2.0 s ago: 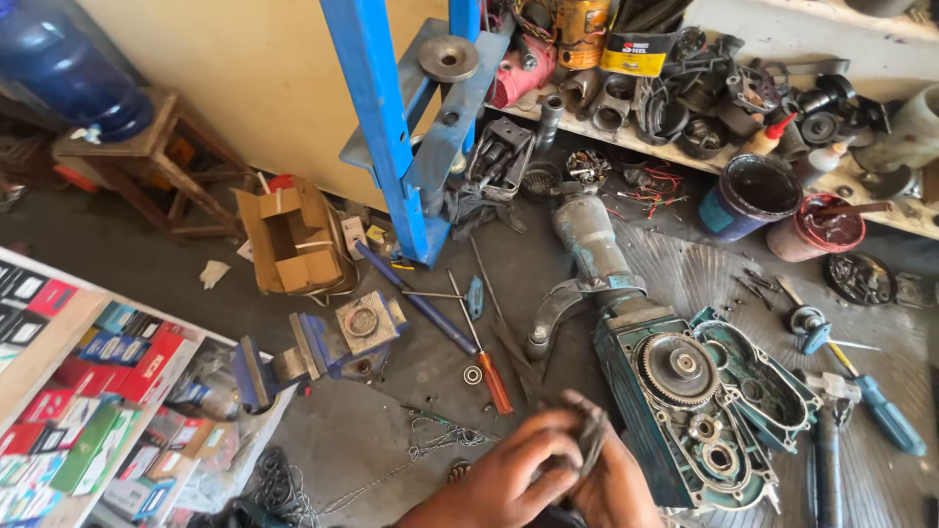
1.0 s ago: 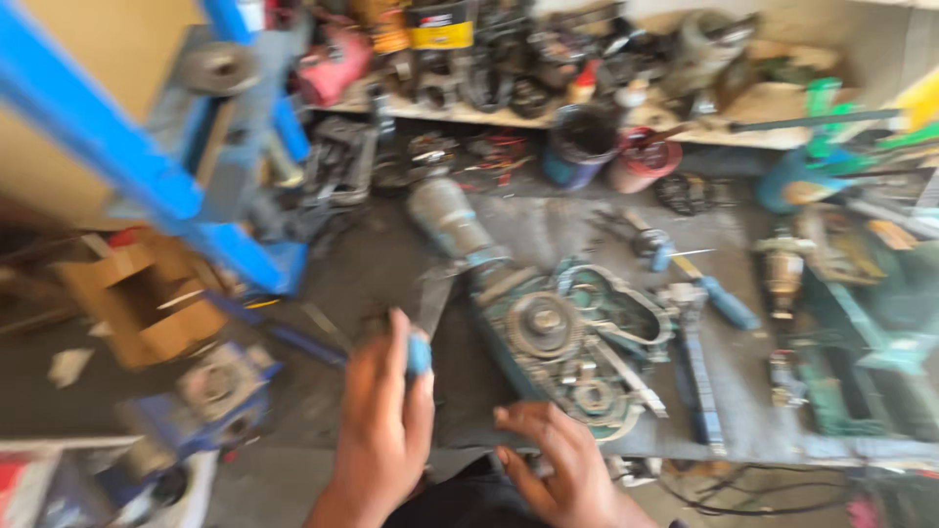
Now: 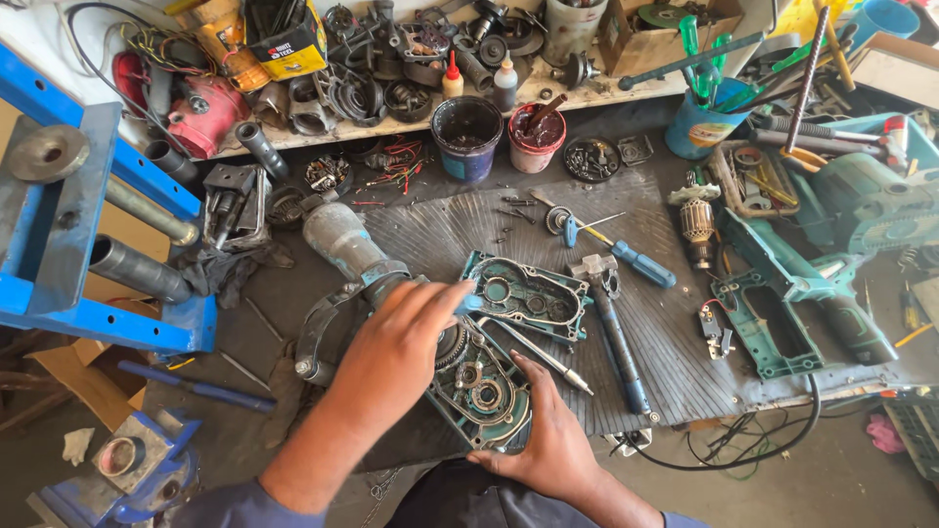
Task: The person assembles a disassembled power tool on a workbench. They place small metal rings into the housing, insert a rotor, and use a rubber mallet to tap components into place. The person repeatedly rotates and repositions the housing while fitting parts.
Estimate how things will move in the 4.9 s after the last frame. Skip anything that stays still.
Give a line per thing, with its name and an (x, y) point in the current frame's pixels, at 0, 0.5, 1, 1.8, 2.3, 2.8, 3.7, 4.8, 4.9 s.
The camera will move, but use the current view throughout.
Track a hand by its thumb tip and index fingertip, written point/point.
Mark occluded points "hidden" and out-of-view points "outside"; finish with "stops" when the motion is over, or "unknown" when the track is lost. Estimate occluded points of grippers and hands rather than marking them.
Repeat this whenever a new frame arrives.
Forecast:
blue T-handle hex key: (468, 304) (453, 286) (462, 314) (500, 293) hidden hidden (481, 282) (458, 302) (451, 308)
teal demolition hammer housing: (418, 326) (409, 317) (411, 314) (408, 309) (411, 312) (419, 312) (408, 303) (409, 314) (409, 314)
left hand: (441, 328)/(464, 281) (492, 302)/(472, 296) (493, 279)/(509, 308) (525, 290)/(487, 297) (515, 309)/(517, 280) (493, 324)/(482, 331) (479, 294)/(492, 242) (462, 289)/(452, 262) (463, 297)/(449, 271)
right hand: (473, 460)/(524, 353) (465, 450)/(530, 359) (465, 446)/(528, 360) (469, 453)/(530, 363) (513, 401)/(529, 357) (523, 391)/(543, 357) (466, 451)/(532, 359) (515, 283)/(456, 277) (499, 286)/(442, 283)

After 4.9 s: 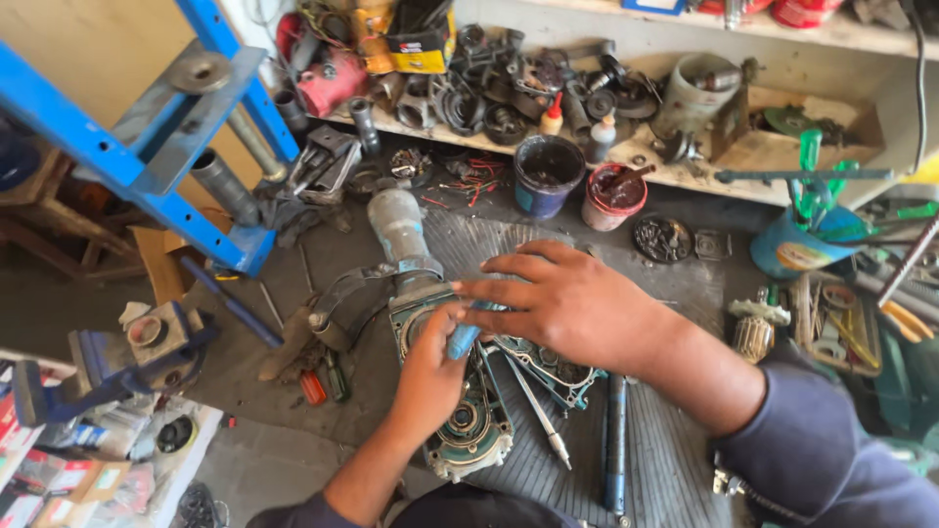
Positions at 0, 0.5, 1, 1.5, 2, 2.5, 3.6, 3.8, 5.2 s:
blue T-handle hex key: (467, 334) (484, 326) (467, 307) (391, 309) (343, 367) (332, 366) (315, 345) (307, 351) (358, 349)
left hand: (481, 329)/(478, 300) (485, 338)/(471, 326) (473, 336)/(470, 325) (417, 333)/(425, 323) (368, 396)/(379, 393) (354, 397)/(366, 396) (367, 362)/(374, 348) (360, 358)/(366, 347) (399, 373)/(405, 357)
right hand: (515, 331)/(462, 308) (492, 314)/(451, 309) (499, 320)/(493, 303) (479, 368)/(497, 362) (498, 381)/(501, 364) (498, 369)/(520, 375) (482, 375)/(499, 377) (477, 383)/(504, 374) (535, 376)/(525, 365)

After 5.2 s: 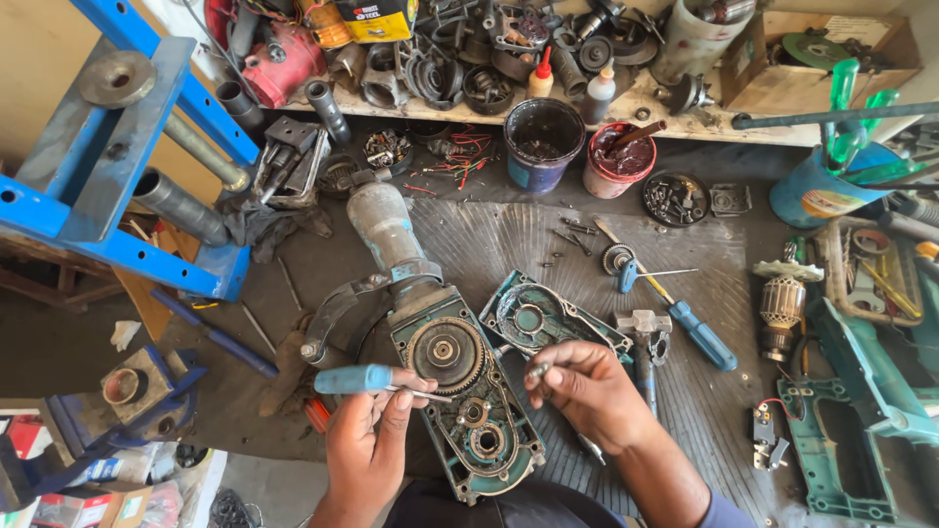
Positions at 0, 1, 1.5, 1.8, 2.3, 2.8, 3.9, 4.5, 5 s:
blue T-handle hex key: (355, 380) (382, 372) stops
small metal bolt with washers: (537, 374) (499, 433) (498, 441) (496, 439) (496, 445) (493, 444) (496, 450) (494, 441) (483, 469)
left hand: (406, 396)/(409, 376) (472, 465)/(460, 427) (490, 453)/(481, 430) (483, 448)/(479, 430) (489, 460)/(477, 440) (485, 453)/(476, 453) (500, 466)/(482, 445) (473, 435)/(481, 489) (473, 481)/(459, 463)
right hand: (555, 376)/(542, 364) (512, 445)/(505, 424) (513, 456)/(509, 438) (512, 456)/(507, 441) (512, 457)/(510, 446) (512, 456)/(509, 447) (513, 460)/(509, 442) (509, 459)/(505, 445) (497, 480)/(491, 461)

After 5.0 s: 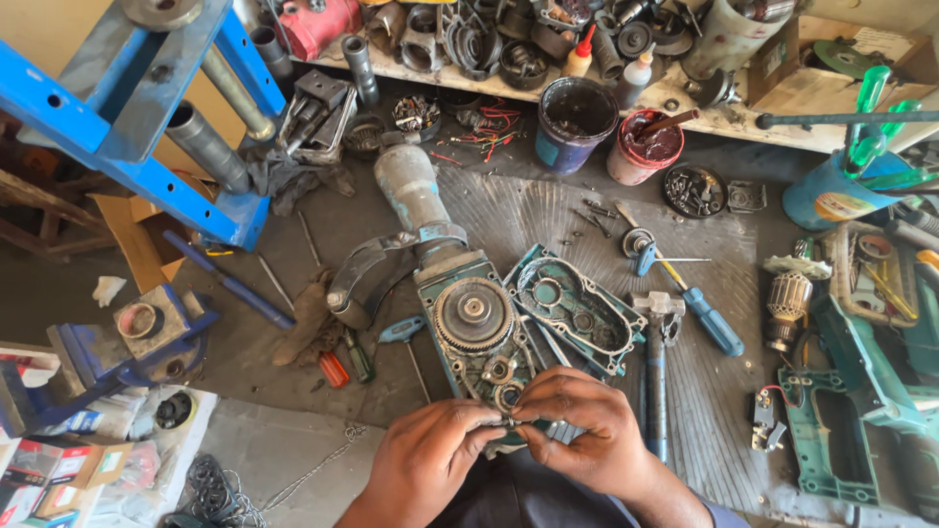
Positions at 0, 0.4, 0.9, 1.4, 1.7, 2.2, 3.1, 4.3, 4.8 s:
small metal bolt with washers: (509, 422) (471, 433) (421, 428) (400, 449) (387, 453) (379, 460) (399, 465) hidden hidden
left hand: (498, 434)/(488, 414) (462, 438)/(450, 429) (404, 399)/(396, 426) (375, 463)/(371, 429) (366, 458)/(359, 440) (356, 462)/(355, 448) (396, 450)/(393, 480) (323, 374)/(327, 354) (336, 379)/(331, 374)
right hand: (522, 435)/(519, 414) (481, 444)/(479, 427) (437, 440)/(432, 426) (421, 469)/(423, 449) (404, 478)/(410, 449) (391, 473)/(397, 463) (408, 505)/(395, 477) (476, 390)/(475, 374) (465, 376)/(480, 370)

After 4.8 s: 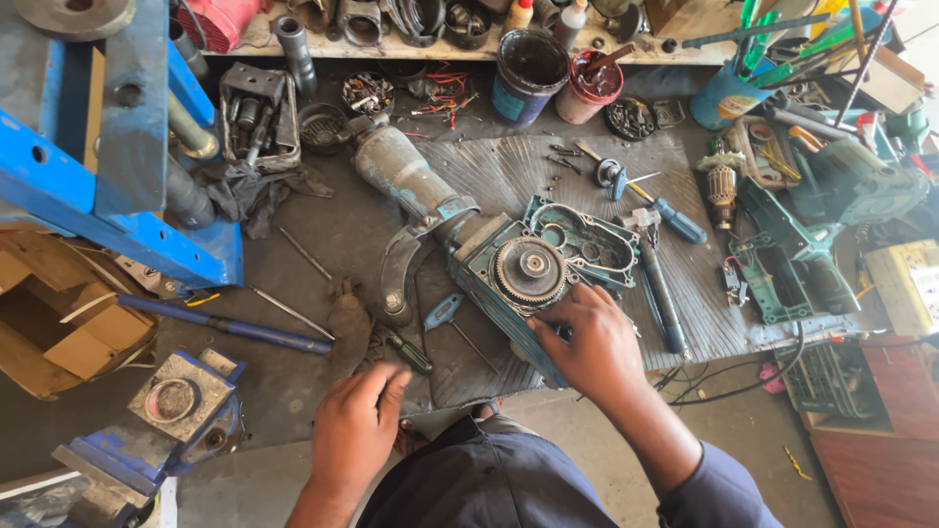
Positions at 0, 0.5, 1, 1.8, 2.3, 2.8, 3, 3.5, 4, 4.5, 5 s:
blue T-handle hex key: (443, 311) (450, 302) (447, 336) (540, 303) (568, 290) (537, 280) (506, 292) (507, 296) (503, 292) stops
teal demolition hammer housing: (496, 257) (496, 257) (504, 254) (505, 257) (510, 258) (514, 256) (516, 254) (523, 251) (529, 248) (536, 247) (541, 246)
left hand: (408, 375)/(398, 373) (443, 336)/(445, 299) (459, 348)/(443, 321) (544, 315)/(541, 280) (561, 307)/(602, 276) (546, 310)/(536, 270) (482, 290)/(492, 260) (531, 266)/(494, 229) (543, 292)/(507, 252) (546, 310)/(509, 253) (516, 308)/(518, 258)
right hand: (532, 325)/(540, 316) (531, 328)/(529, 315) (578, 375)/(636, 300) (569, 390)/(591, 299) (570, 386)/(585, 297) stops

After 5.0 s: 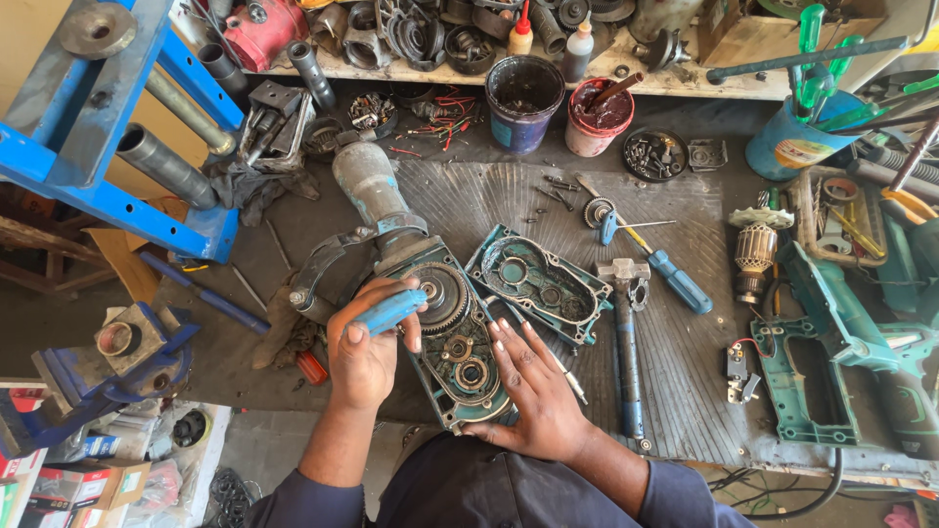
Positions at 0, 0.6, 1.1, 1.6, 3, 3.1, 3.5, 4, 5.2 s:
blue T-handle hex key: (389, 312) (397, 315) (396, 320) (323, 345) (304, 212) (304, 212) (304, 212) (304, 212) hidden
teal demolition hammer housing: (420, 277) (418, 277) (416, 278) (418, 276) (456, 296) (467, 298) (431, 291) stops
hammer with dark blue handle: (627, 343) (627, 343) (627, 343) (627, 343) (627, 343) (627, 343) (627, 343) (627, 343) (749, 353)
left hand: (351, 331)/(411, 285) (349, 308)/(425, 302) (348, 299)/(418, 318) (243, 357)/(335, 336) (349, 314)/(363, 273) (329, 318)/(333, 275) (335, 377)/(350, 355) (333, 375)/(363, 356) (540, 416)/(545, 400)
right hand: (466, 438)/(493, 339) (466, 437)/(491, 339) (468, 436)/(489, 341) (469, 464)/(523, 356) (517, 423)/(488, 398) (522, 423)/(497, 402) (444, 449)/(476, 408) (379, 433)/(405, 382) (679, 373)/(694, 383)

